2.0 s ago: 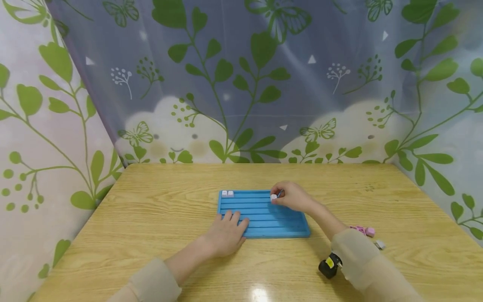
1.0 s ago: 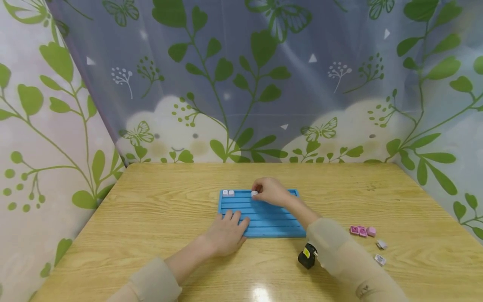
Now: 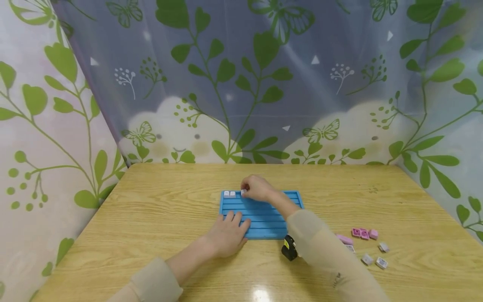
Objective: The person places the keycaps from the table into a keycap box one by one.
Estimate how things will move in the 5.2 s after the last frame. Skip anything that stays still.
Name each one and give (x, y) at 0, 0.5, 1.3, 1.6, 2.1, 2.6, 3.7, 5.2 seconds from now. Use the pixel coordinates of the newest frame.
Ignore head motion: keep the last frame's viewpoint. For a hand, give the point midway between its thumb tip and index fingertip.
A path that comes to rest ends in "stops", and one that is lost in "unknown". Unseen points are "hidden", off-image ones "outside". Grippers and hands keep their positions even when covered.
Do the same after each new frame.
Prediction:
right hand: (242, 190) (240, 191) (239, 192) (238, 191) (238, 191) (244, 189) (286, 195) (337, 249)

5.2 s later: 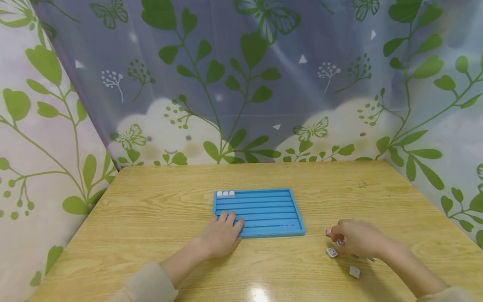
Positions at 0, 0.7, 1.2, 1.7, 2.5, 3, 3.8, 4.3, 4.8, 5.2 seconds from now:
white keycap: (341, 242) (341, 241) (343, 233) (337, 213) (320, 209) (303, 212) (281, 203) (270, 197) (259, 193) (249, 192)
right hand: (329, 244) (331, 242) (332, 232) (328, 212) (310, 209) (296, 209) (276, 201) (266, 194) (256, 190) (246, 191)

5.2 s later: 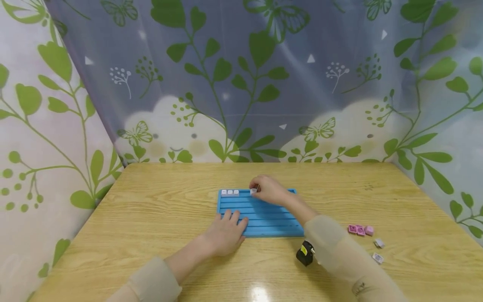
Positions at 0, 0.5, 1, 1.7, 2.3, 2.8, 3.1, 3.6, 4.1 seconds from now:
white keycap: (254, 191) (249, 191) (245, 192) stops
right hand: (251, 190) (246, 188) (242, 189) (241, 190) (240, 190) (243, 189) (248, 191) (265, 197) (290, 203)

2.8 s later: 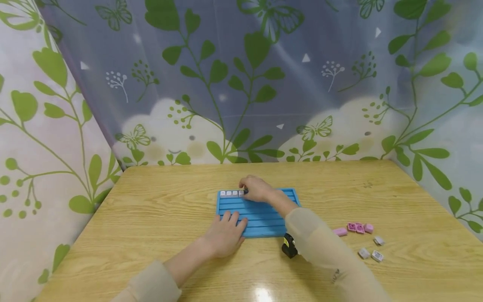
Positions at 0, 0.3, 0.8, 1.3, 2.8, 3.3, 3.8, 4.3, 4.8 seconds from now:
pink keycap: (352, 227) (352, 227) hidden hidden (352, 226) (351, 225) (350, 220) (337, 212) (323, 207)
right hand: (242, 190) (247, 192) (263, 197) (288, 203) (345, 225) (343, 224) (340, 218) (329, 209) (317, 205)

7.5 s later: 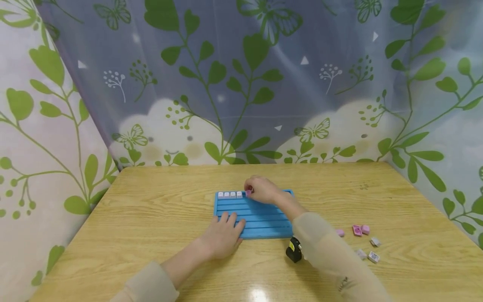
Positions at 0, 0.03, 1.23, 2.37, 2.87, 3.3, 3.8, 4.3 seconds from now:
right hand: (246, 191) (246, 191) (243, 192) (254, 189) (272, 193) (302, 201) (332, 209) (358, 224)

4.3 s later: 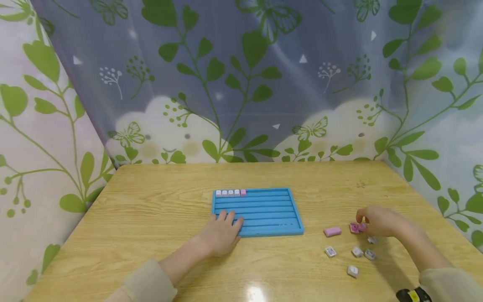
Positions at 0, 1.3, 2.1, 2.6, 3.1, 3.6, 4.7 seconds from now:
pink keycap: (362, 226) (350, 206) (305, 194) (289, 193) (277, 191) (266, 188) (251, 192)
right hand: (355, 222) (340, 204) (299, 193) (284, 191) (272, 188) (262, 187) (248, 189)

